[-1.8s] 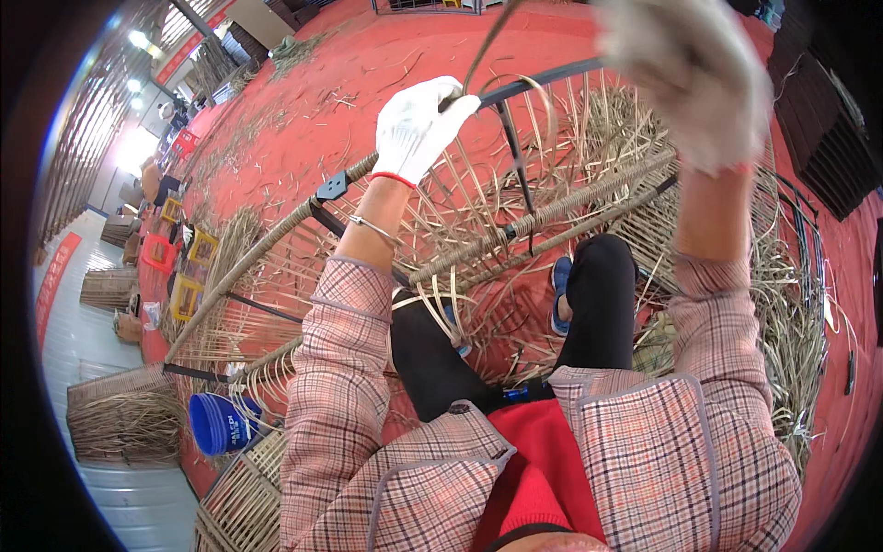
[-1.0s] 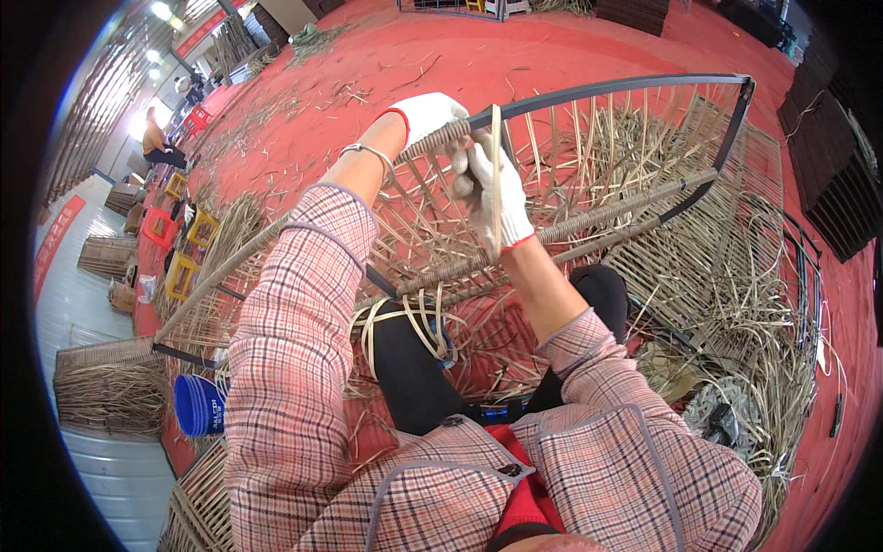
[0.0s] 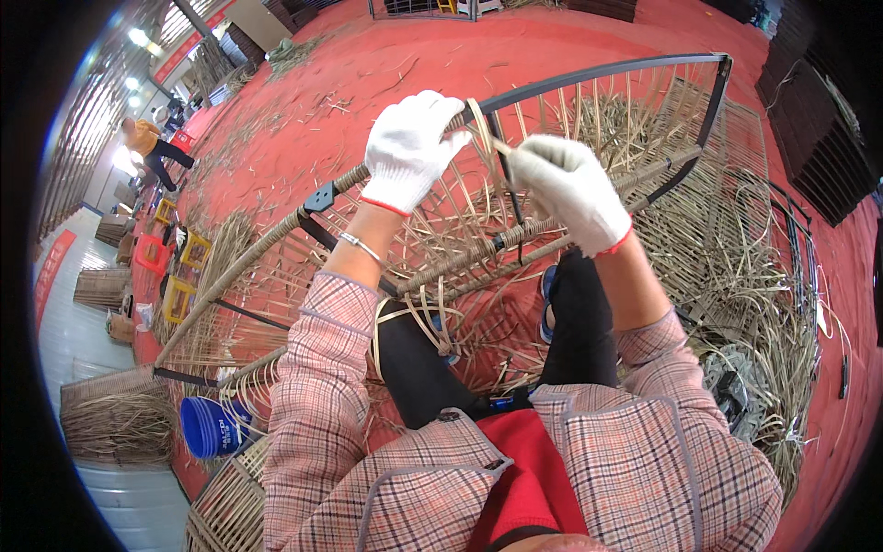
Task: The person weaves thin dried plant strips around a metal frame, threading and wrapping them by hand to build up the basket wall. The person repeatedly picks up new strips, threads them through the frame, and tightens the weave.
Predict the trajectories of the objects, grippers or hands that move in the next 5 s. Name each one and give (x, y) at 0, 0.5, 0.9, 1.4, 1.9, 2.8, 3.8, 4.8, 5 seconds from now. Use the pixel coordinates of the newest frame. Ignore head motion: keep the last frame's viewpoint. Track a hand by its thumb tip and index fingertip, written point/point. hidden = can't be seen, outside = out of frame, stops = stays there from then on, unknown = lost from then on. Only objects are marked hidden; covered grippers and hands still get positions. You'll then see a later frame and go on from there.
metal basket frame with woven strips: (425, 228) (424, 220) (421, 222) (417, 223) (431, 225) (409, 238) (419, 230) (400, 219) (385, 226)
long dried plant strip: (490, 141) (676, 171) (627, 76) (517, 148) (485, 184) (513, 176) (537, 183) (509, 268) (521, 258)
left hand: (463, 133)/(458, 109) (472, 92)/(459, 98) (461, 114)/(457, 128) (445, 151)/(433, 152) (465, 127)/(458, 112) (488, 210)/(486, 210) (487, 219)/(481, 222) (480, 201)/(474, 202) (482, 202)/(477, 203)
right hand: (513, 156)/(512, 181) (845, 416)/(820, 416) (465, 146)/(456, 125) (448, 136)/(445, 137) (492, 200)/(507, 206) (497, 229)/(503, 228) (507, 256)/(508, 246) (501, 274)/(502, 275) (492, 272)/(494, 273)

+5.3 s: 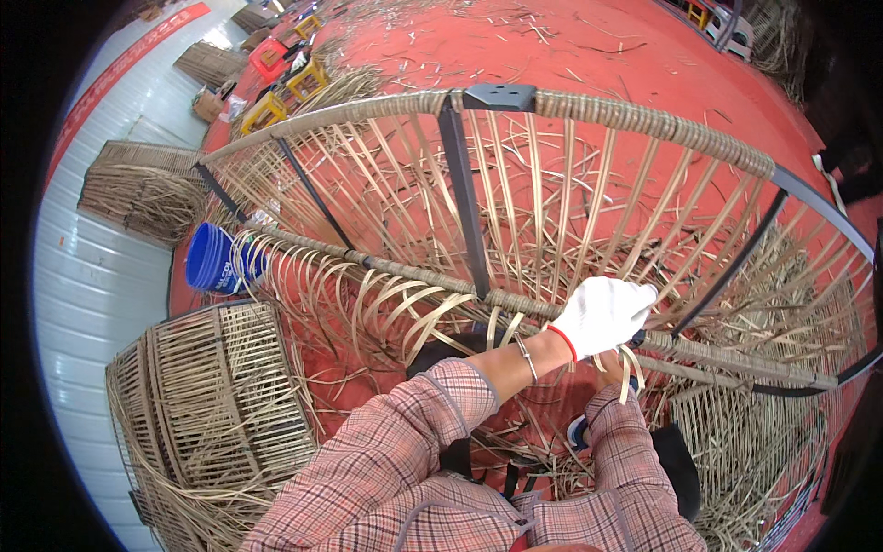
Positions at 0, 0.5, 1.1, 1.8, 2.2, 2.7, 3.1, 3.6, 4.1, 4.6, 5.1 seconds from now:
metal basket frame with woven strips: (504, 235) (506, 235) (505, 239) (542, 258) (542, 258) (543, 257) (544, 252) (540, 255) (544, 267) stops
long dried plant strip: (628, 362) (627, 371) (621, 377) (598, 347) (589, 350) (618, 338) (643, 322) (636, 317) (636, 325) (640, 312) (653, 336)
left hand: (643, 309)/(637, 304) (644, 313)/(638, 308) (638, 323)/(641, 307) (646, 311)/(638, 301) (642, 312)/(639, 301) (647, 299)/(645, 289) (646, 303)/(648, 290) (631, 343)/(634, 311) (641, 351)/(622, 324) (628, 350)/(634, 321) (629, 347)/(643, 327)
right hand: (580, 334)/(581, 334) (585, 339)/(586, 338) (581, 335)/(583, 335) (585, 374)/(590, 369) (577, 376)/(587, 369) (618, 388)/(621, 390) (662, 345)/(662, 340) (660, 322)/(659, 316) (641, 331)/(651, 322) (652, 310)/(657, 302) (680, 356)/(689, 347)

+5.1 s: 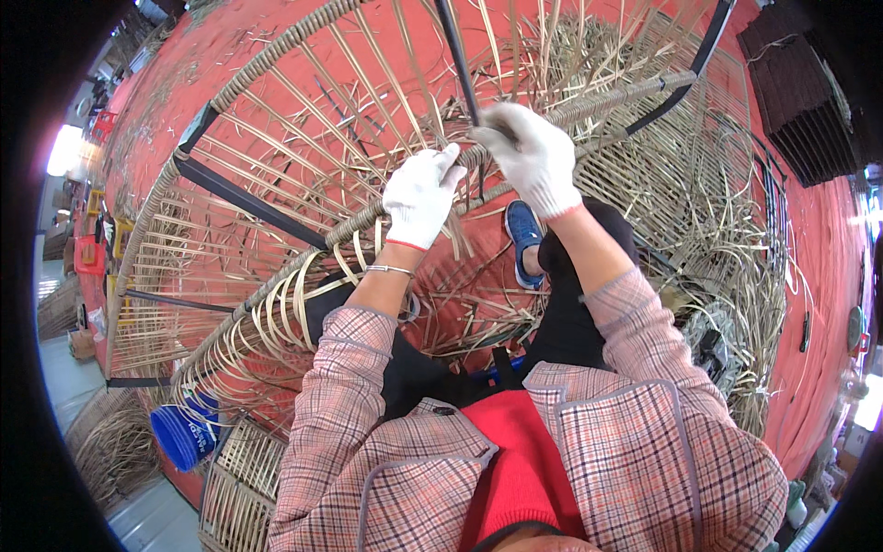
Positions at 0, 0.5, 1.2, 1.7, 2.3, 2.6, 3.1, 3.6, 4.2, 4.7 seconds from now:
metal basket frame with woven strips: (345, 172) (342, 175) (347, 182) (349, 181) (343, 186) (346, 188) stops
long dried plant strip: (459, 145) (463, 184) (464, 224) (463, 191) (458, 227) (467, 241) (478, 231) (477, 229) (473, 233) (476, 196)
left hand: (457, 171)/(453, 150) (460, 178)/(454, 150) (468, 184)/(460, 161) (459, 177)/(462, 152) (463, 181)/(466, 162) (478, 195)/(473, 163) (476, 186)/(467, 168) (481, 185)/(467, 162) (477, 187)/(470, 162) (464, 168)/(470, 158)
right hand: (483, 134)/(487, 124) (467, 183)/(468, 180) (464, 185)/(461, 180) (495, 232)/(498, 232) (468, 184)/(464, 187) (467, 194)/(479, 197) (478, 197)/(484, 190) (493, 207)/(497, 203) (485, 201)/(486, 204) (478, 213)/(482, 210)

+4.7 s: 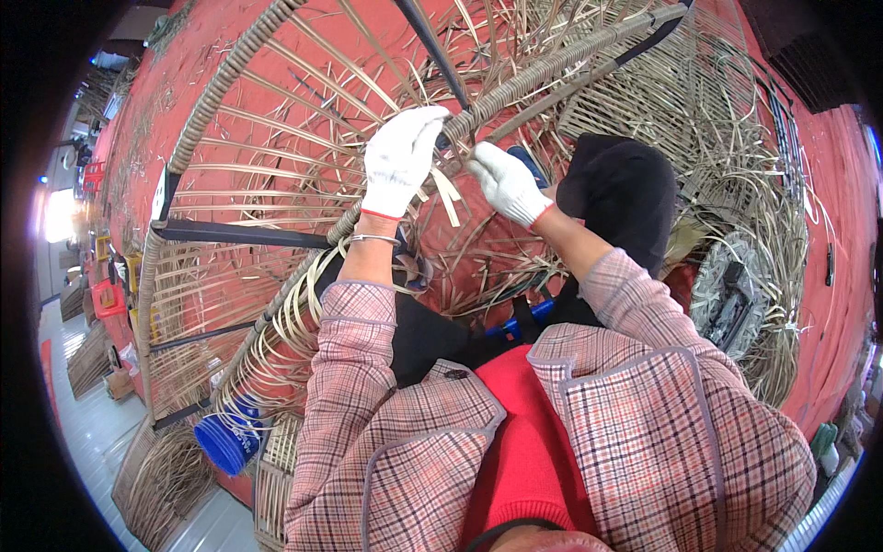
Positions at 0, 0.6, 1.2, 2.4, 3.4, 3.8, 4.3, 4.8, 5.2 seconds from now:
metal basket frame with woven strips: (324, 172) (320, 166) (322, 160) (315, 165) (323, 158) (329, 166) (320, 169) (316, 214) (316, 267)
long dried plant strip: (458, 149) (449, 106) (432, 109) (435, 104) (430, 104) hidden hidden hidden hidden
dark gray staple gun: (731, 304) (731, 304) (735, 288) (501, 178) (497, 173) (711, 227) (721, 286) outside outside
left hand: (437, 123)/(442, 112) (447, 115)/(443, 109) (426, 85)/(432, 92) (432, 77)/(437, 85) (422, 76)/(432, 84) (445, 123)/(428, 116) (443, 157)/(418, 136) (456, 183)/(430, 171) (343, 113)/(284, 65)
right hand: (465, 166)/(470, 162) (475, 83)/(468, 85) (714, 308)/(738, 298) (500, 201)/(503, 162) (500, 184)/(502, 156) (691, 239)/(705, 224) (714, 272)/(731, 272) (364, 86)/(373, 40) (371, 93)/(377, 59)

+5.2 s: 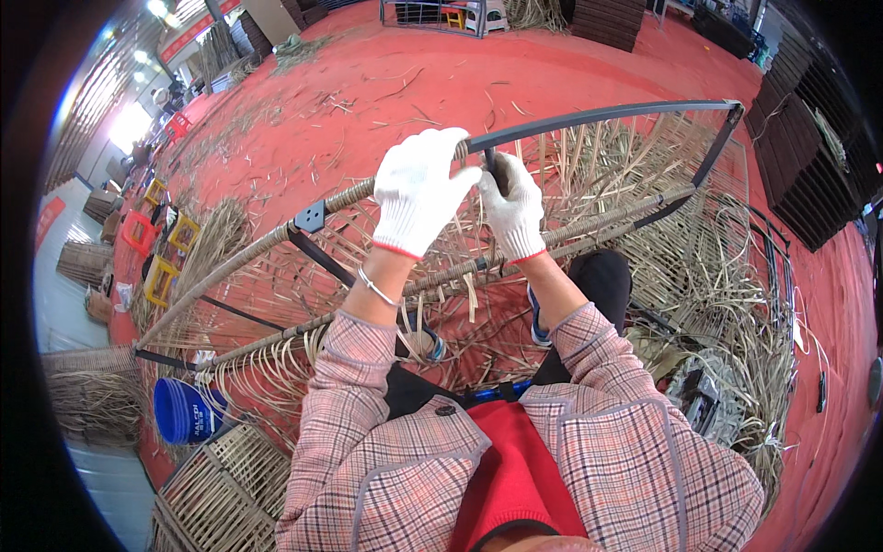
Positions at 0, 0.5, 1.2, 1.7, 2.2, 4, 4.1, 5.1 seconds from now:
long dried plant strip: hidden hidden (468, 175) (467, 110) (599, 108) (567, 86) (621, 124) (654, 177)
left hand: (471, 172)/(459, 138) (467, 170)/(470, 147) (463, 150)/(460, 127) (478, 151)/(465, 132) (481, 151)/(468, 137) (477, 153)/(475, 130) (476, 153)/(472, 132) (479, 148)/(474, 125)
right hand: (478, 174)/(485, 159) (484, 182)/(502, 159) (462, 187)/(474, 185) (462, 108)/(470, 109) (721, 114)/(718, 109) (592, 90)/(602, 93) (748, 172)/(756, 180) (788, 277)/(784, 268)

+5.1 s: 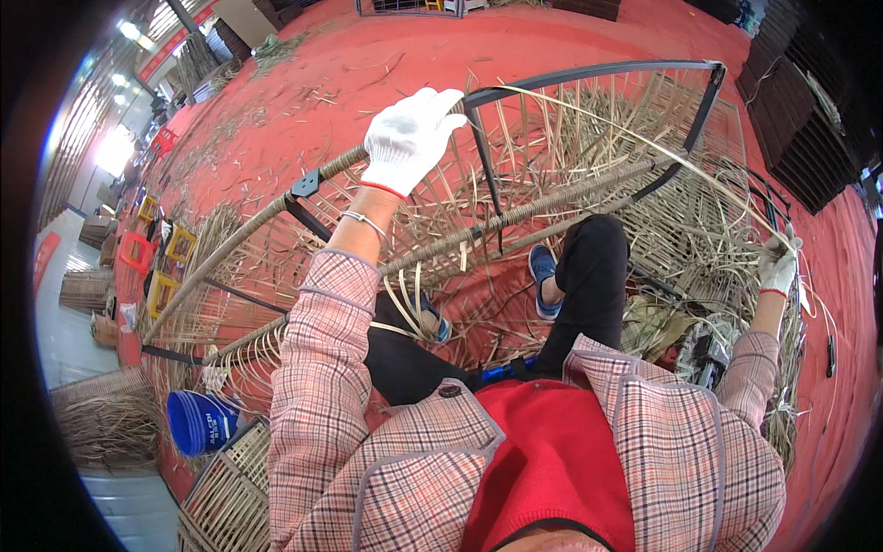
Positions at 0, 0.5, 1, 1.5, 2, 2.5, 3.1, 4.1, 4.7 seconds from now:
metal basket frame with woven strips: (411, 221) (410, 219) (412, 217) (409, 217) (406, 216) (411, 212) (411, 215) (416, 196) (420, 193)
long dried plant strip: (648, 141) (619, 56) (612, 70) (565, 95) (475, 79) (572, 68) (619, 63) (562, 50) (566, 65)
left hand: (463, 119)/(456, 97) (454, 116)/(449, 91) (454, 128)/(461, 119) (453, 126)/(457, 105) (455, 123)/(459, 97) (471, 117)/(465, 94) (462, 114)/(460, 93) (452, 109)/(449, 92) (453, 115)/(451, 94)
right hand: (792, 236)/(788, 228) (739, 213)/(765, 165) (458, 153)/(471, 126) (481, 134)/(481, 154) (486, 43)/(487, 43) (448, 80)/(459, 71) (781, 97)/(787, 98) (458, 128)/(457, 92) (474, 123)/(480, 124)

